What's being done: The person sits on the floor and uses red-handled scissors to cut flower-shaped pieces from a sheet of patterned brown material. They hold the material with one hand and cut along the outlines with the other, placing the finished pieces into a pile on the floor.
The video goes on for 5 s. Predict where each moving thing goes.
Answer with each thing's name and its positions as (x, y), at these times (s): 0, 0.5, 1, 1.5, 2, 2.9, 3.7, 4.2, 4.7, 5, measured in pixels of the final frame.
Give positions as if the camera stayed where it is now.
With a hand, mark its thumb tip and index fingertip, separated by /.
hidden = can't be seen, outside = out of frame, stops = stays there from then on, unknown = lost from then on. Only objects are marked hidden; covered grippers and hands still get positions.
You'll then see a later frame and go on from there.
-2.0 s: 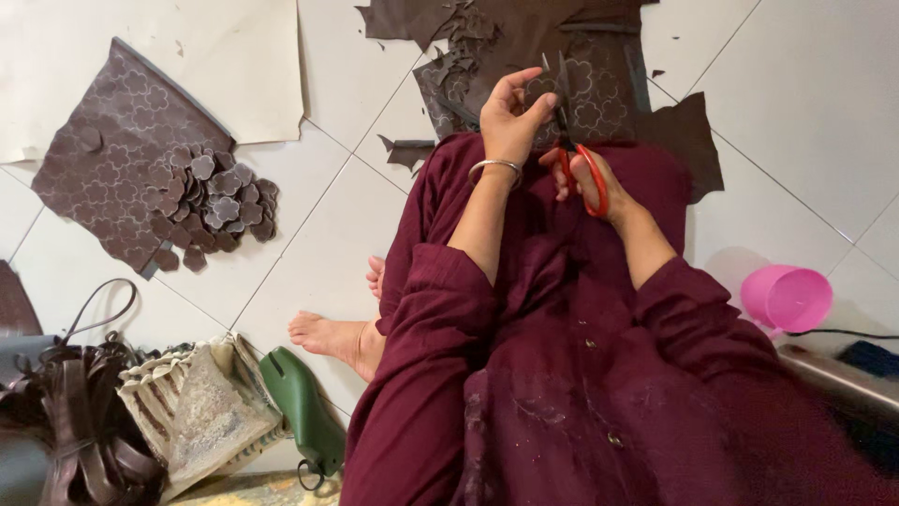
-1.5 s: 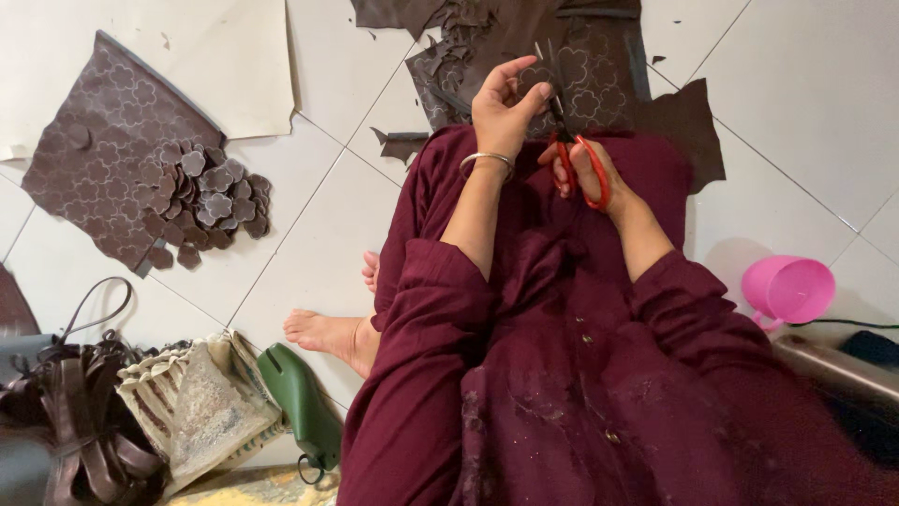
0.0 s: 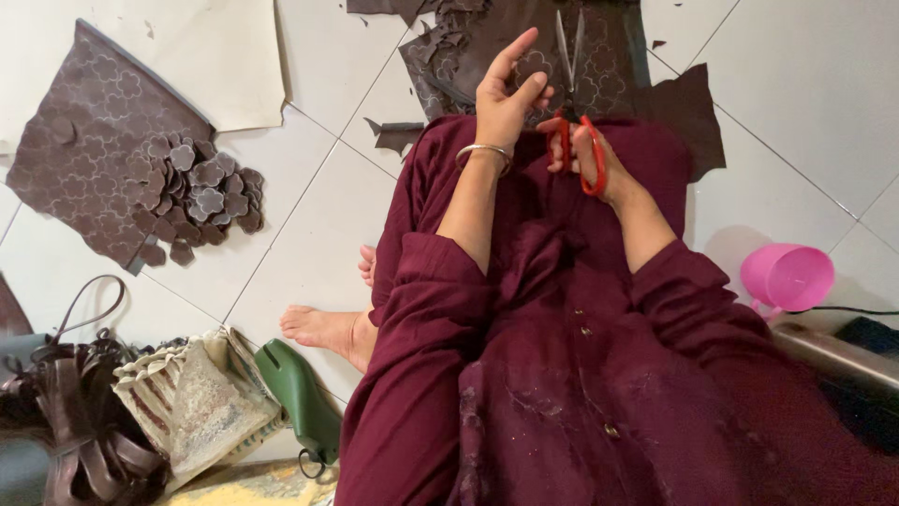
left hand: (543, 75)/(530, 31) (550, 81)/(535, 36) (547, 81)/(533, 38) (540, 77)/(525, 39) (546, 80)/(534, 42) (555, 80)/(545, 68) (545, 78)/(540, 74) (547, 80)/(545, 71) (544, 77)/(542, 67) (543, 75)/(542, 65)
right hand: (586, 124)/(539, 130) (581, 141)/(539, 135) (587, 136)/(538, 146) (587, 136)/(547, 154) (587, 132)/(541, 153) (588, 131)/(540, 151) (593, 126)/(542, 141) (589, 136)/(535, 140) (584, 138)/(535, 145) (590, 134)/(547, 156)

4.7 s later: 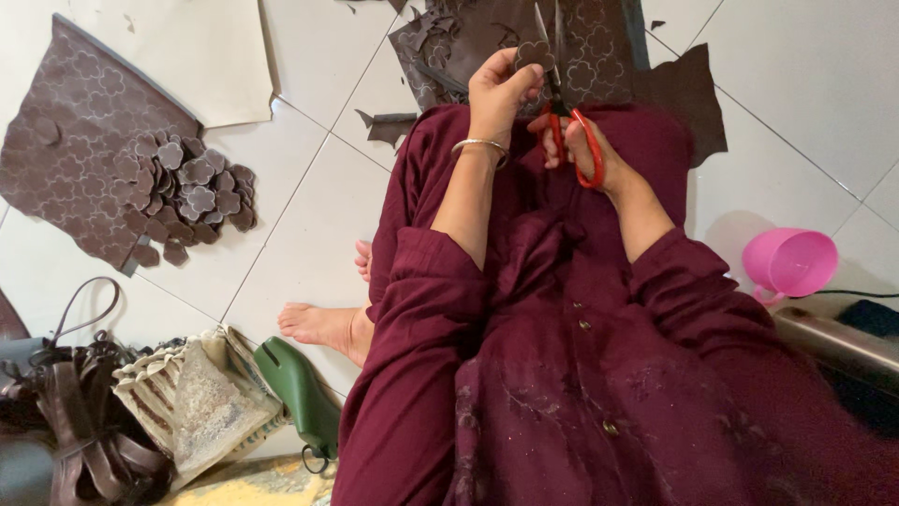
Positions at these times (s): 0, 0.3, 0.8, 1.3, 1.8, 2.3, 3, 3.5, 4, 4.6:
brown flower-shaped leather piece: (534, 56) (531, 58) (531, 61) (540, 52) (542, 55) (545, 55) (524, 51) (514, 49) (530, 57) (534, 56)
left hand: (539, 61)/(537, 51) (539, 59)/(537, 49) (530, 64)/(517, 27) (536, 59)/(521, 26) (538, 60)/(525, 24) (543, 66)/(532, 31) (521, 54)/(504, 18) (509, 49)/(495, 19) (524, 52)/(518, 22) (539, 55)/(525, 22)
right hand: (581, 124)/(532, 132) (587, 119)/(544, 142) (595, 107)/(535, 117) (582, 121)/(527, 125) (586, 122)/(538, 136) (590, 121)/(545, 137) (585, 123)/(548, 146) (568, 119)/(541, 145) (584, 119)/(523, 125) (586, 124)/(531, 134)

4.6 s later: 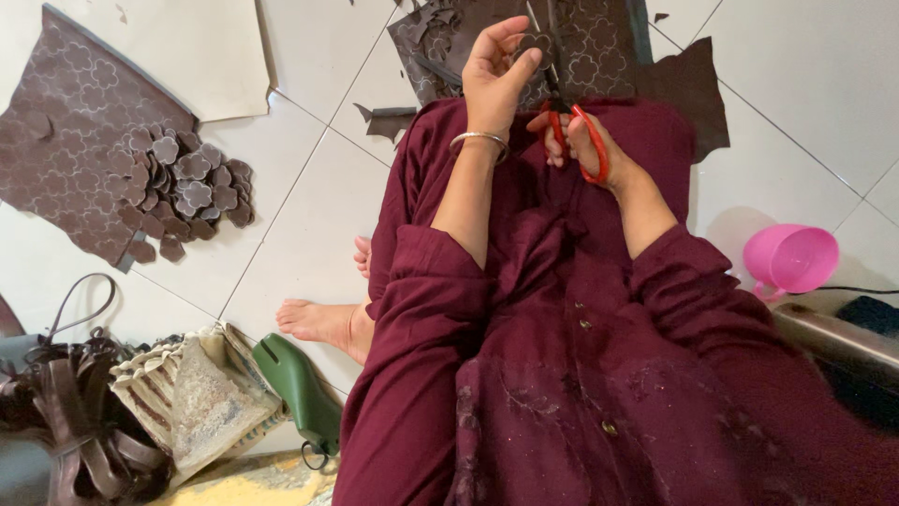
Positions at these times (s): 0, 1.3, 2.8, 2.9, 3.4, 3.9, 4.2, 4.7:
red-handled scissors: (558, 96) (562, 99) (556, 99) (558, 100) (559, 101) (560, 101) (560, 102) (606, 86)
brown flower-shaped leather piece: (534, 49) (535, 52) (523, 46) (525, 47) (529, 46) (527, 47) (526, 46) (407, 34)
left hand: (539, 49)/(525, 14) (542, 57)/(523, 15) (531, 55)/(510, 5) (533, 55)/(509, 4) (533, 56)/(506, 8) (531, 58)/(508, 10) (532, 57)/(509, 11) (418, 42)/(390, 18)
right hand: (586, 119)/(530, 129) (596, 117)/(552, 142) (577, 128)/(529, 126) (579, 125)/(530, 129) (588, 124)/(543, 139) (587, 124)/(549, 150) (584, 120)/(549, 148) (646, 75)/(556, 101)

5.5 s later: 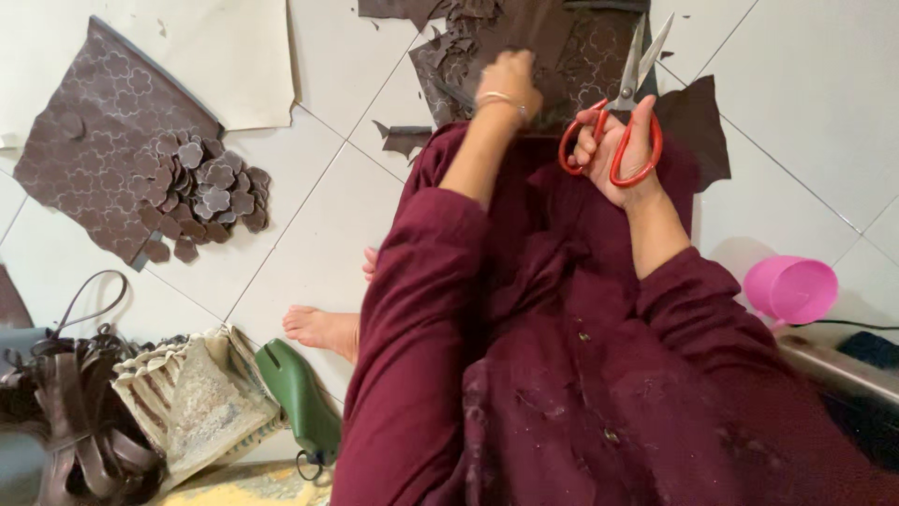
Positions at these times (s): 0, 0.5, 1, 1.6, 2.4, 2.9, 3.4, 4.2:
red-handled scissors: (622, 104) (615, 105) (575, 117) (580, 116) (581, 114) (582, 113) (576, 116) (575, 114)
brown flower-shaped leather piece: hidden (524, 67) (536, 62) (563, 69) (564, 64) (564, 63) (544, 66) (550, 60)
left hand: (528, 88)/(527, 57) (542, 81)/(539, 71) (541, 61)/(525, 53) (573, 70)/(556, 64) (568, 69)/(551, 64) (569, 70)/(556, 68) (547, 64)/(537, 57) (554, 66)/(548, 59)
right hand: (663, 84)/(575, 109) (634, 89)/(568, 111) (578, 130)/(539, 133) (594, 131)/(545, 140) (599, 132)/(556, 150) (599, 133)/(561, 150) (596, 134)/(561, 159) (590, 133)/(545, 138)

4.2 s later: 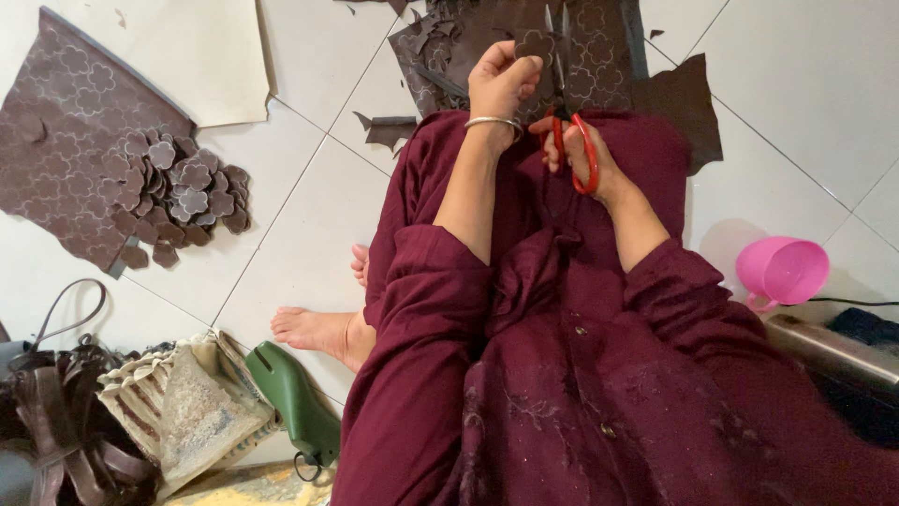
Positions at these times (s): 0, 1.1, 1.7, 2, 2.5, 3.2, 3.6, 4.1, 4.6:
right hand: (577, 124)/(531, 128) (582, 130)/(545, 142) (575, 133)/(546, 151) (587, 125)/(529, 126) (584, 131)/(527, 131) (589, 126)/(531, 136) (586, 130)/(531, 141) (600, 123)/(528, 136) (592, 128)/(526, 140)

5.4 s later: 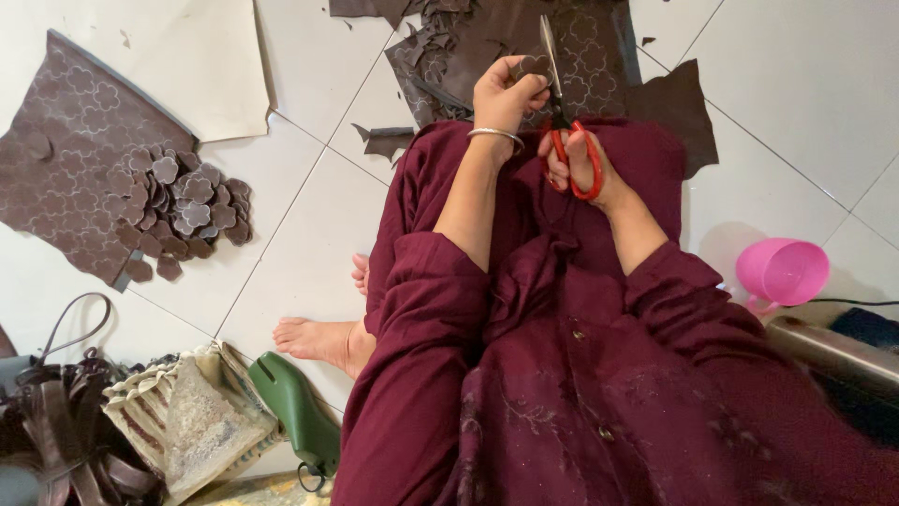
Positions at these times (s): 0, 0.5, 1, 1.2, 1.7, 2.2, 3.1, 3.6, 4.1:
right hand: (583, 130)/(539, 153) (571, 133)/(525, 134) (572, 139)/(526, 137) (574, 137)/(527, 140) (580, 139)/(542, 157) (582, 132)/(535, 152) (582, 131)/(532, 142) (577, 139)/(528, 142) (580, 140)/(543, 157)

